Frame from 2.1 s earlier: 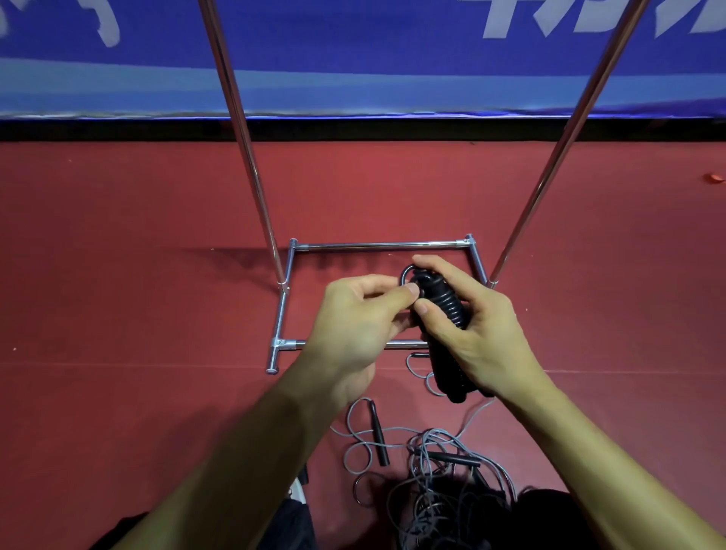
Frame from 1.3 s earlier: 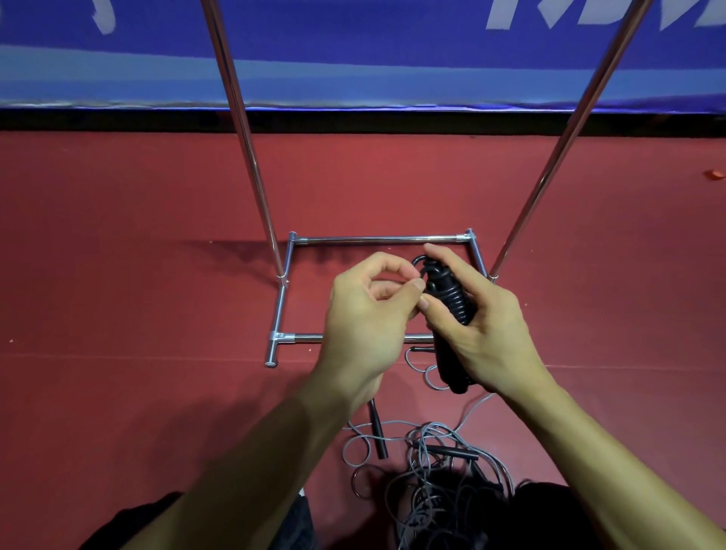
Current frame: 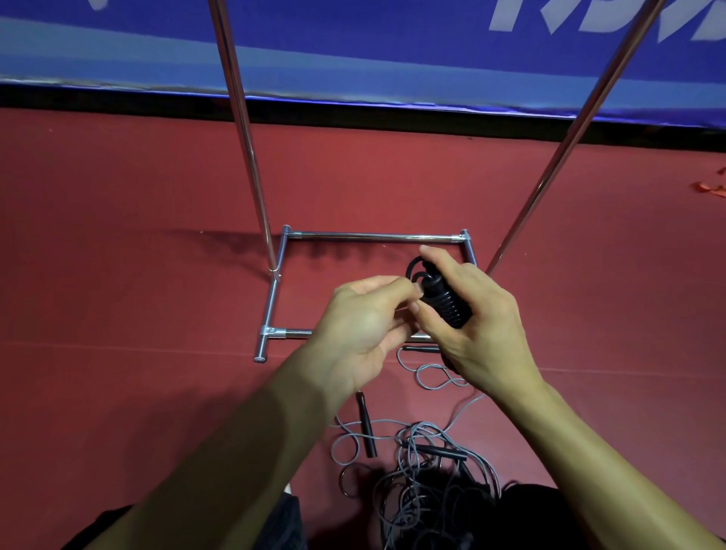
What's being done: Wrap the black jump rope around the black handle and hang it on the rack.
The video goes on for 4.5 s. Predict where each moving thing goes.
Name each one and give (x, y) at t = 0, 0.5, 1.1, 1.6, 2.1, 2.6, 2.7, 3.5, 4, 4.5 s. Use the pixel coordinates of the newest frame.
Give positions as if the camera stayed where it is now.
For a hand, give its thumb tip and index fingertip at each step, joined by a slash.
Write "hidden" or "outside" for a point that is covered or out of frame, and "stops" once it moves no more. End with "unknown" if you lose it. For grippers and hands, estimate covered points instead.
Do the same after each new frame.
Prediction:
black jump rope: (445, 308) (433, 320) (434, 334) (434, 330) (446, 322) (442, 322) (441, 323) (437, 342) (435, 335) (436, 335)
left hand: (423, 295)/(426, 288) (405, 299)/(410, 294) (405, 297)/(412, 285) (426, 281)/(425, 274) (440, 286)/(447, 276) (443, 306)/(437, 302) (436, 306)/(437, 304) (406, 281)/(405, 302) (396, 278)/(402, 278) (405, 257)/(410, 264)
right hand: (414, 301)/(419, 245) (405, 310)/(407, 252) (407, 314)/(408, 264) (441, 301)/(427, 247) (446, 301)/(446, 236) (426, 321)/(430, 244) (421, 320)/(428, 245) (415, 302)/(412, 264) (400, 304)/(407, 280) (400, 293)/(405, 260)

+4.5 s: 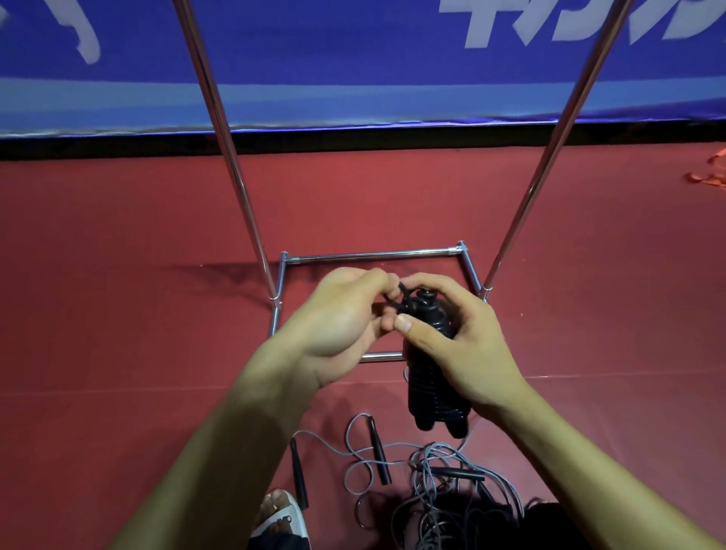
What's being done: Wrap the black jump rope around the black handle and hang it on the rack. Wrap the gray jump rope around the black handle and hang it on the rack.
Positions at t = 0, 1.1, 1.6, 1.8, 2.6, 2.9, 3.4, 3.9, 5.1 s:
black jump rope: (432, 363) (434, 204) (438, 103) (417, 36) outside outside outside outside hidden
left hand: (395, 285)/(400, 293) (410, 115)/(405, 130) (397, 16)/outside outside outside outside outside outside (383, 436)/(376, 431)
right hand: (393, 322)/(396, 289) (398, 182)/(418, 113) (382, 97)/(426, 20) (367, 13)/outside outside outside outside outside (443, 420)/(445, 405)

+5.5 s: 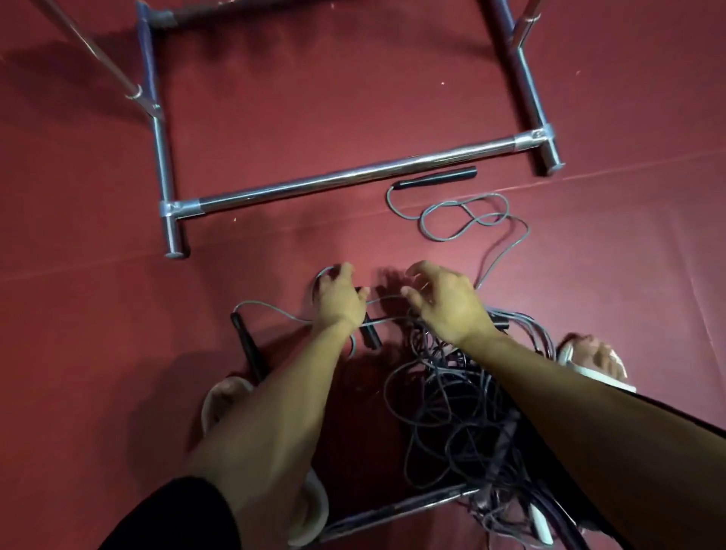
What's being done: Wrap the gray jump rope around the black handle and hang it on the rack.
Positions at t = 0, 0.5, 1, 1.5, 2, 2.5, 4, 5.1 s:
gray jump rope with black handles: (365, 325) (427, 276) hidden hidden hidden hidden hidden hidden
left hand: (363, 290)/(352, 275) (428, 218)/(414, 175) unknown
right hand: (403, 289)/(408, 277) (381, 162)/(385, 145) unknown

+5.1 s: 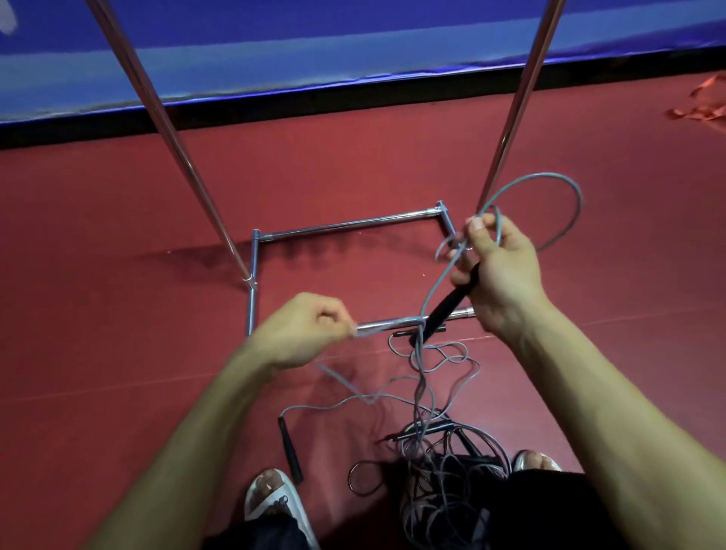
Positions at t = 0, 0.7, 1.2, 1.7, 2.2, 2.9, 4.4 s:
gray jump rope with black handles: (444, 306) (423, 322) (424, 333) (516, 405) (445, 441) (430, 347) (476, 405)
left hand: (355, 326)/(353, 338) (377, 249)/(391, 266) outside/(328, 37) (469, 282)/(480, 352) unknown
right hand: (466, 222)/(470, 228) (432, 241)/(408, 245) (412, 262)/(407, 306) (456, 168)/(464, 262) (410, 89)/(330, 157) (311, 105)/(270, 32) (416, 325)/(405, 344)

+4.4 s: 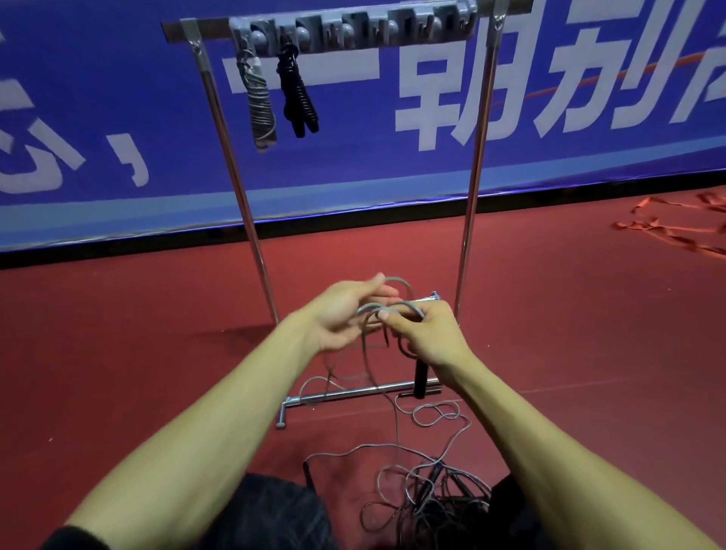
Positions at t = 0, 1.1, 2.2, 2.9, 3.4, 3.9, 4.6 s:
gray jump rope with black handles: (405, 346) (408, 342) (437, 339) (432, 355) (435, 362) (440, 361) (442, 365)
left hand: (379, 277)/(392, 293) (382, 288)/(381, 304) (328, 300)/(328, 293) (394, 316)/(407, 287) (355, 297)/(354, 268) (358, 317)/(368, 275) (326, 319)/(321, 287)
right hand: (381, 313)/(378, 321) (402, 296)/(408, 304) (407, 285)/(405, 295) (406, 297)/(418, 321) (403, 310)/(410, 329) (406, 313)/(418, 333) (408, 318)/(424, 339)

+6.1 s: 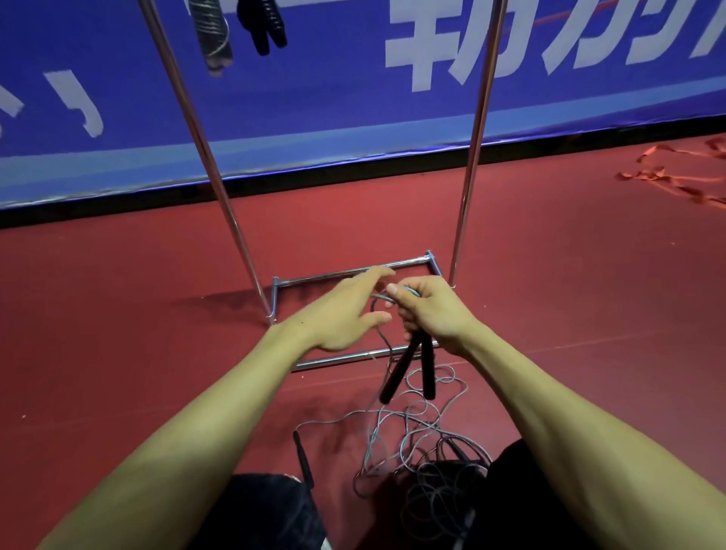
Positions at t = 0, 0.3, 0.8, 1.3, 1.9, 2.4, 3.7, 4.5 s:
gray jump rope with black handles: (415, 357) (422, 366) (414, 361) (397, 336) (396, 335) (382, 311) (372, 286) (363, 308)
left hand: (386, 311)/(387, 275) (378, 310)/(368, 308) (380, 315)/(375, 307) (352, 296)/(349, 311) (372, 303)/(372, 312) (357, 294)/(362, 305) (338, 279)/(336, 294) (351, 297)/(349, 307)
right hand: (387, 286)/(393, 306) (378, 304)/(375, 325) (375, 292)/(368, 320) (375, 320)/(384, 330) (367, 327)/(369, 327) (384, 322)/(393, 318) (424, 270)/(404, 278) (359, 311)/(362, 314)

